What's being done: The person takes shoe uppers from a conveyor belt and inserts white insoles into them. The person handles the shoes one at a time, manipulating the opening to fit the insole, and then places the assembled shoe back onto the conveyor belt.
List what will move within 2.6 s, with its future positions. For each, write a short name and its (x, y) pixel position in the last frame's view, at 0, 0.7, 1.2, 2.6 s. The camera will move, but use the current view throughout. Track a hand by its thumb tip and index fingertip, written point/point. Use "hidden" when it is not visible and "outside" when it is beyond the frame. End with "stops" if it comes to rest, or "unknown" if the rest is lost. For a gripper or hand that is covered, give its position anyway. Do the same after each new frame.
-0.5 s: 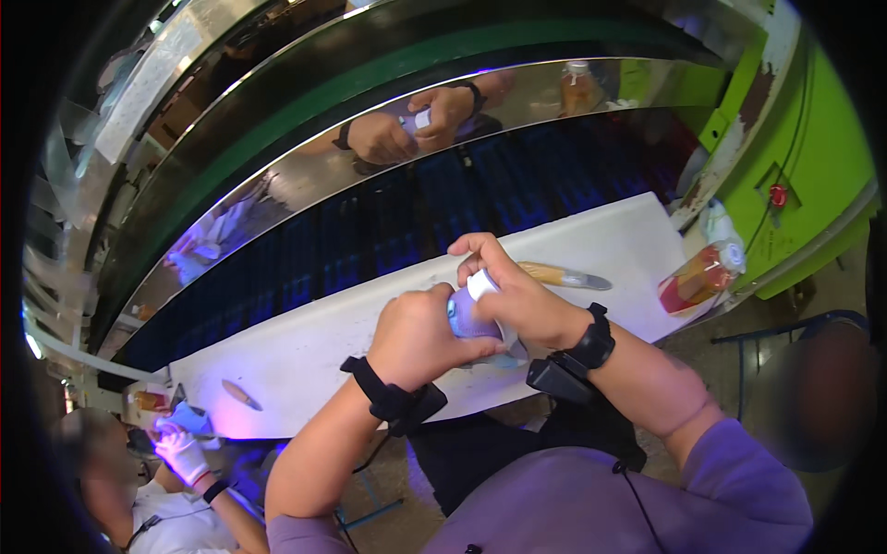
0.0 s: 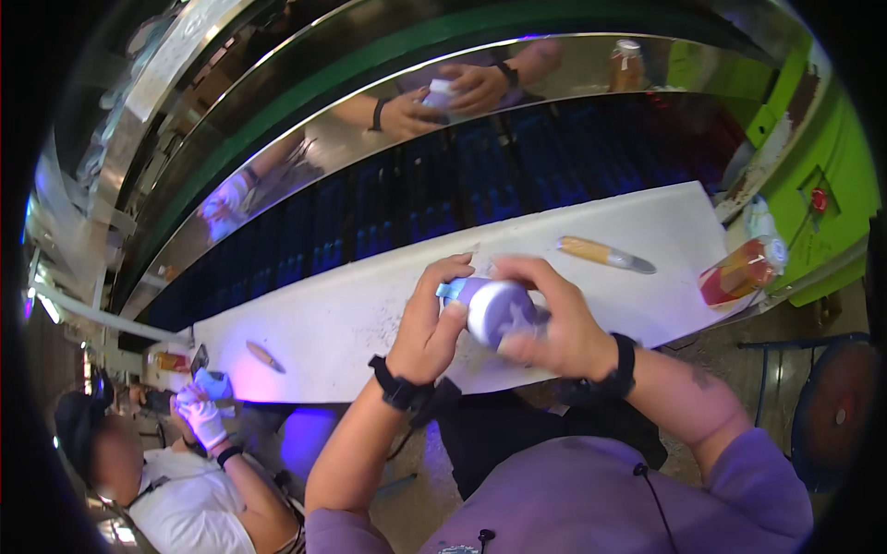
light blue sneaker with white sole: (492, 310) (476, 360) hidden hidden
left hand: (468, 308)/(463, 275) (436, 387)/(417, 327) (396, 370)/(401, 369) (395, 545)/(322, 509)
right hand: (509, 321)/(495, 260) (522, 374)/(511, 319) unknown

